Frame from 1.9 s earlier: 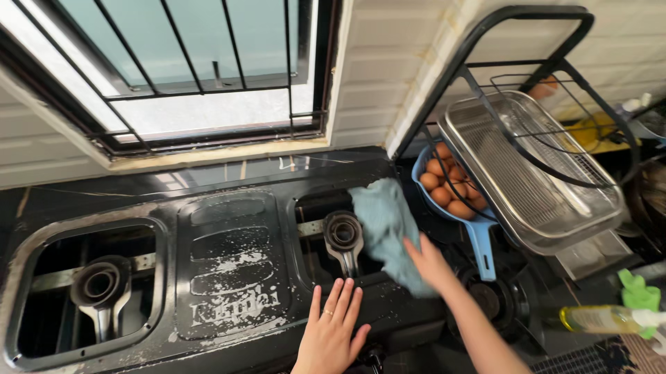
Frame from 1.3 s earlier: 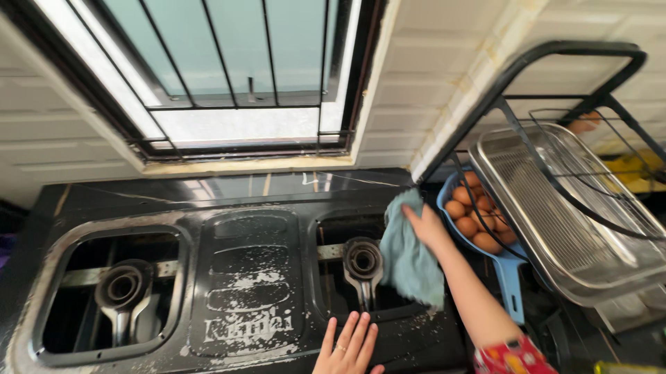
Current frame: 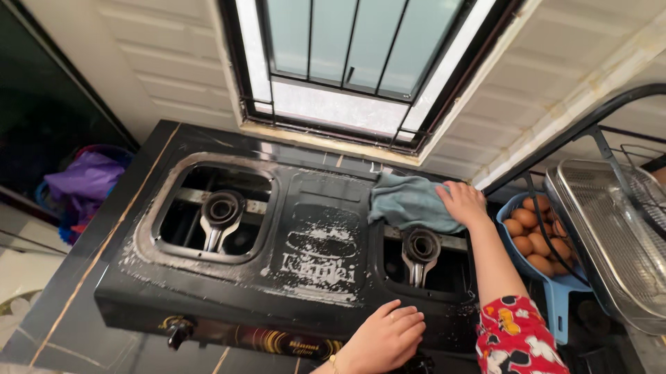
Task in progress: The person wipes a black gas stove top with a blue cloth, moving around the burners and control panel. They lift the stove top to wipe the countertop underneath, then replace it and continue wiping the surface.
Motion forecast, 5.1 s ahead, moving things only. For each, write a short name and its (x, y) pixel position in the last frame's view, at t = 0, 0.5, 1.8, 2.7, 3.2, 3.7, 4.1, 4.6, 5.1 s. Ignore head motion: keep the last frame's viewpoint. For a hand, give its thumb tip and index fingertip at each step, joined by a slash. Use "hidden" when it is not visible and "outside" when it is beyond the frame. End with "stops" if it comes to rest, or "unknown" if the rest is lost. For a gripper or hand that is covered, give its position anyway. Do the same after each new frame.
blue cleaning cloth: (414, 203) (346, 188) (348, 205) (320, 232) (299, 248) (308, 260) (329, 219) (317, 293) (344, 235)
left hand: (418, 345)/(423, 325) (301, 326)/(306, 313) (259, 202)/(256, 183) (304, 281)/(293, 248) (282, 347)/(284, 305) (281, 346)/(283, 294) (284, 340)/(286, 291) (280, 342)/(287, 297) (283, 336)/(283, 292)
right hand: (436, 188)/(443, 181) (322, 192)/(316, 169) (417, 245)/(429, 243) (300, 228)/(321, 202) (277, 263)/(298, 226) (284, 247)/(305, 215) (315, 180)/(330, 161) (311, 304)/(311, 272) (327, 209)/(341, 186)

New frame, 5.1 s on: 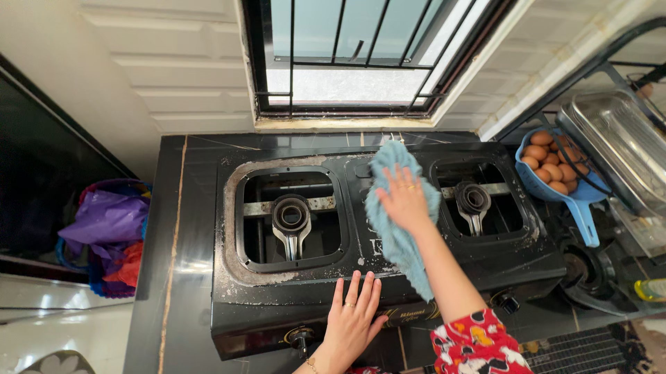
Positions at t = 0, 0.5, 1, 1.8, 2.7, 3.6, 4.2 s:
blue cleaning cloth: (401, 213) (460, 272) (422, 275) (515, 267) (399, 159) (500, 186) (498, 255)
left hand: (385, 318)/(376, 279) (382, 320)/(383, 289) (382, 322)/(374, 284) (483, 276)/(466, 247) (460, 264)/(458, 254) (483, 275)/(466, 251) (478, 307)/(468, 274)
right hand: (378, 193)/(385, 168) (463, 268)/(468, 243) (401, 289)/(411, 263) (531, 231)/(533, 216) (379, 141)/(380, 148) (503, 175)/(504, 161) (477, 270)/(487, 240)

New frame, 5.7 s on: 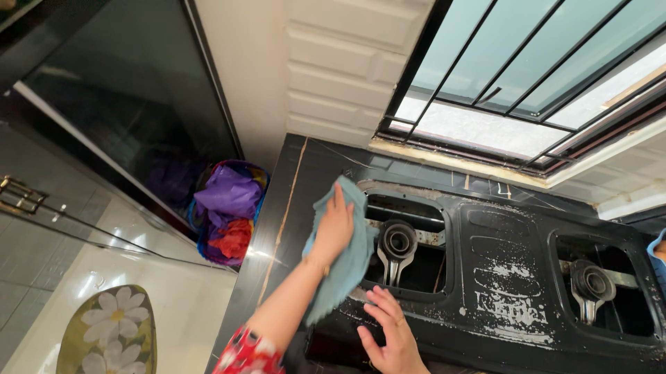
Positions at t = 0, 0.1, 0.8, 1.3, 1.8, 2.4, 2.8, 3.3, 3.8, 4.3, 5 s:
blue cleaning cloth: (341, 249) (350, 218) (298, 329) (337, 225) (321, 260) (333, 269) (372, 299) (501, 330) (448, 317) (584, 373) outside
left hand: (351, 208)/(335, 187) (356, 184)/(340, 167) (326, 343)/(331, 328) (340, 206)/(346, 190) (326, 256)/(332, 234) (365, 293)/(357, 275) outside (378, 348)/(389, 329) (390, 322)/(387, 292) (406, 324)/(401, 293) outside/(581, 352)
right hand: (361, 327)/(368, 305) (361, 328)/(367, 308) (348, 335)/(351, 311) (340, 335)/(345, 310) (348, 328)/(349, 313) (384, 315)/(396, 298) (367, 316)/(379, 277) (502, 333)/(517, 310) (383, 350)/(402, 324) (517, 367)/(571, 362) outside

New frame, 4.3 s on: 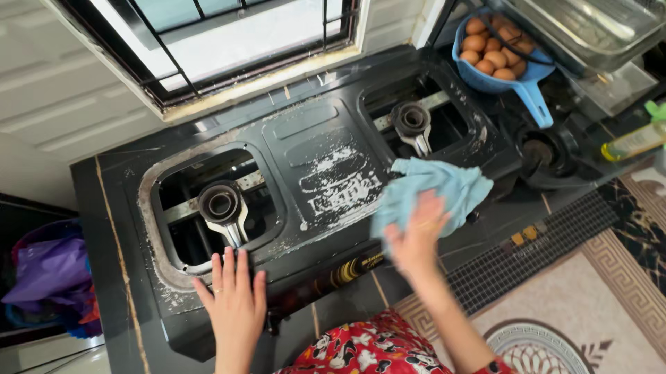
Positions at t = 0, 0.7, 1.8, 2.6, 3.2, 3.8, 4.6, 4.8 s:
blue cleaning cloth: (429, 197) (488, 161) (391, 80) (402, 72) (480, 138) (334, 208) (196, 265) (209, 260)
left hand: (262, 272)/(240, 251) (417, 215)/(407, 188) (444, 207)/(427, 188) (439, 204)/(420, 185) (442, 196)/(425, 177) (308, 287)/(285, 274) (200, 289)/(193, 276) (190, 247)/(182, 233)
right hand: (387, 228)/(417, 196) (473, 176)/(486, 145) (334, 86)/(338, 91) (377, 67)/(382, 62) (466, 146)/(468, 121) (330, 273)/(304, 270) (215, 301)/(201, 296) (233, 279)/(219, 268)

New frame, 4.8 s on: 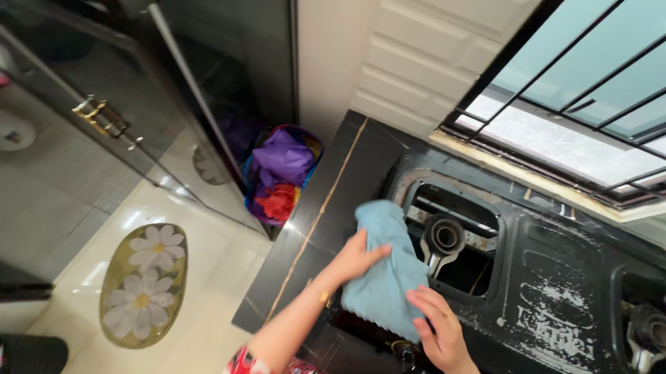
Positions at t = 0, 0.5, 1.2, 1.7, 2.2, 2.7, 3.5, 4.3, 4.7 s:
blue cleaning cloth: (385, 268) (412, 183) (330, 315) (357, 347) (442, 367) outside outside outside (400, 312)
left hand: (388, 248)/(381, 227) (408, 166)/(405, 155) (357, 363)/(349, 321) outside/(379, 354) outside/(454, 372) outside outside (352, 325)/(343, 300) (340, 319)/(341, 295)
right hand: (415, 315)/(412, 296) (432, 308)/(437, 286) (438, 306)/(430, 301) (484, 365)/(476, 355) outside outside outside outside (373, 327)/(350, 318)

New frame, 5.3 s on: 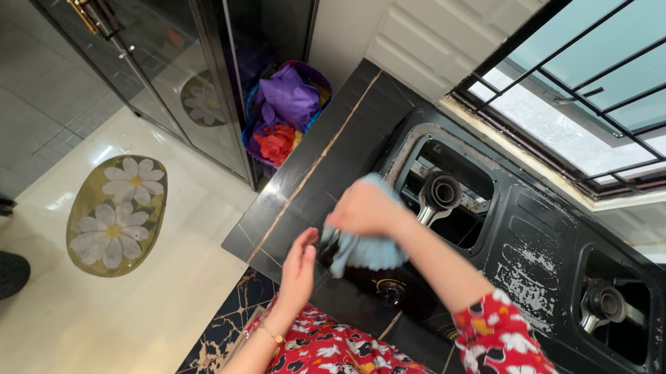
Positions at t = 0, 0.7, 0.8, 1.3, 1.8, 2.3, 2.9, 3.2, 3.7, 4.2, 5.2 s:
blue cleaning cloth: (366, 234) (385, 210) (408, 161) (497, 187) (539, 246) (542, 353) outside (638, 354) (617, 294) outside outside
left hand: (311, 247)/(312, 229) (377, 286)/(383, 275) (384, 287)/(392, 276) (385, 272)/(393, 260) (417, 275)/(422, 250) (483, 370)/(503, 333) outside/(627, 366) outside/(601, 364) outside/(568, 355) outside/(619, 373) outside
right hand: (338, 225)/(347, 221) (354, 194)/(364, 193) (380, 141)/(389, 145) (508, 157)/(505, 161) (530, 222)/(558, 214) (527, 349)/(544, 338) outside/(665, 367) (655, 315)/outside (650, 266)/(641, 264) outside outside

